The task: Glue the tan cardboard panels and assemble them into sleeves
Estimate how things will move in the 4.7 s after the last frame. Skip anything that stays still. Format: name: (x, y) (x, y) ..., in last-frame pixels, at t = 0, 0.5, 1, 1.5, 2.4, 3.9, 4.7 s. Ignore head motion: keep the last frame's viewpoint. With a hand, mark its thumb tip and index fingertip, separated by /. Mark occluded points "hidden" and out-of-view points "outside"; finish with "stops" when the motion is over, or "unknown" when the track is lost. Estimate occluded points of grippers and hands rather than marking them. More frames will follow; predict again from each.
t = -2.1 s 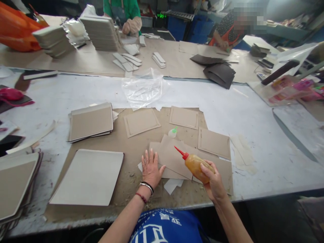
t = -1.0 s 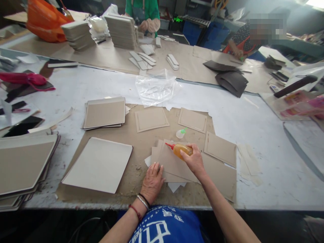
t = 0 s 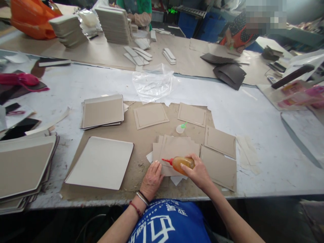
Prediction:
amber glue bottle with red nozzle: (182, 164) (186, 169) (209, 179) (222, 181) (221, 173) (203, 165) (207, 175)
left hand: (162, 174)/(163, 165) (162, 174)/(163, 166) (162, 175)/(165, 166) (161, 175)/(165, 166) (161, 175)/(165, 166) (155, 159)/(158, 154) (158, 161)/(155, 162)
right hand: (183, 165)/(185, 160) (187, 171)/(190, 166) (209, 180)/(212, 176) (223, 182)/(226, 178) (222, 173)/(225, 170) (208, 165)/(208, 163) (216, 175)/(213, 173)

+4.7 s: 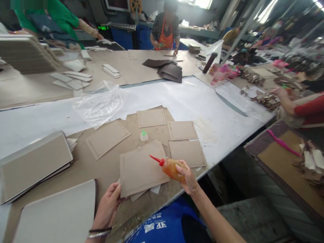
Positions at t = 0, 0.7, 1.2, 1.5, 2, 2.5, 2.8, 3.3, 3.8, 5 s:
amber glue bottle with red nozzle: (173, 169) (246, 196) (217, 188) (199, 184) (169, 175) (155, 177) (152, 172) stops
tan cardboard panel: (144, 169) (206, 141) (221, 144) (216, 144) stops
left hand: (123, 184)/(124, 185) (193, 142)/(191, 144) (209, 146)/(212, 147) (193, 154)/(195, 152) (116, 194)/(121, 194) (128, 195)/(130, 197) (130, 190)/(129, 194) (129, 189)/(129, 192) (129, 188)/(129, 192) (136, 190)/(135, 200)
right hand: (178, 166)/(178, 164) (258, 194)/(246, 187) unknown

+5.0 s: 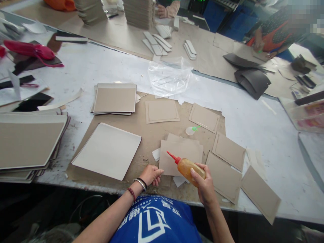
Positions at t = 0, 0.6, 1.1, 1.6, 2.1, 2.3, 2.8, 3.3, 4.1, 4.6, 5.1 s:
amber glue bottle with red nozzle: (189, 169) (183, 154) (183, 153) (183, 167) (183, 177) (184, 178) (203, 190) (219, 196) (220, 163) (222, 182) (223, 193)
left hand: (164, 170)/(160, 177) (160, 170)/(159, 173) (160, 169)/(159, 173) (158, 170)/(159, 174) (157, 170)/(159, 173) (158, 170)/(159, 173) (162, 169)/(159, 173) (163, 171)/(158, 173) (164, 166)/(159, 168) stops
right hand: (192, 170)/(195, 166) (184, 154)/(189, 149) (183, 153)/(188, 150) (184, 167)/(188, 163) (184, 177)/(188, 172) (185, 178)/(189, 173) (203, 189)/(206, 185) (221, 197)/(224, 194) (220, 164)/(224, 161) (223, 183)/(226, 179) (224, 194)/(226, 190)

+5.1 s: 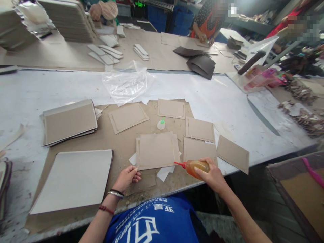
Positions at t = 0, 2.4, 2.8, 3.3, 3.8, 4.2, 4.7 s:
amber glue bottle with red nozzle: (196, 168) hidden (180, 173) (185, 170) (174, 161) (162, 151) (154, 146)
tan cardboard panel: (157, 151) (63, 127) stops
left hand: (141, 168)/(138, 172) (72, 156)/(74, 155) (147, 161)/(138, 155) (143, 161)/(138, 159) (140, 163)/(138, 165) stops

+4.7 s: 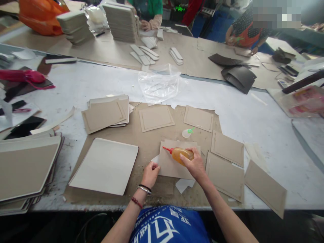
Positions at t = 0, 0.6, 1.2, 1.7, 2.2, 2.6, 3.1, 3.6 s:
amber glue bottle with red nozzle: (181, 155) (183, 170) (185, 180) (202, 188) (221, 193) (224, 179) (221, 169) (226, 191)
tan cardboard panel: (177, 160) (178, 160) (179, 161) (181, 162) stops
right hand: (181, 155)/(186, 152) (184, 170)/(187, 165) (186, 181)/(188, 175) (204, 189)/(206, 183) (223, 195)/(224, 190) (225, 179)/(229, 176) (222, 169)/(225, 166) (228, 191)/(229, 187)

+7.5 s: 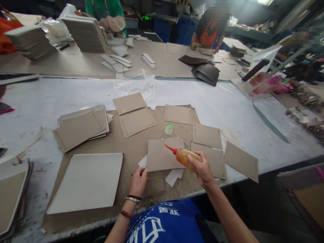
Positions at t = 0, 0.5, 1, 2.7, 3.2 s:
amber glue bottle with red nozzle: (187, 158) (203, 166) (214, 171) hidden hidden
tan cardboard panel: (166, 155) (166, 156) (165, 158) outside hidden
left hand: (147, 170)/(146, 171) (160, 155)/(157, 141) (159, 157)/(158, 143) unknown
right hand: (188, 157)/(192, 154) (208, 163)/(206, 161) (222, 169)/(219, 167) unknown

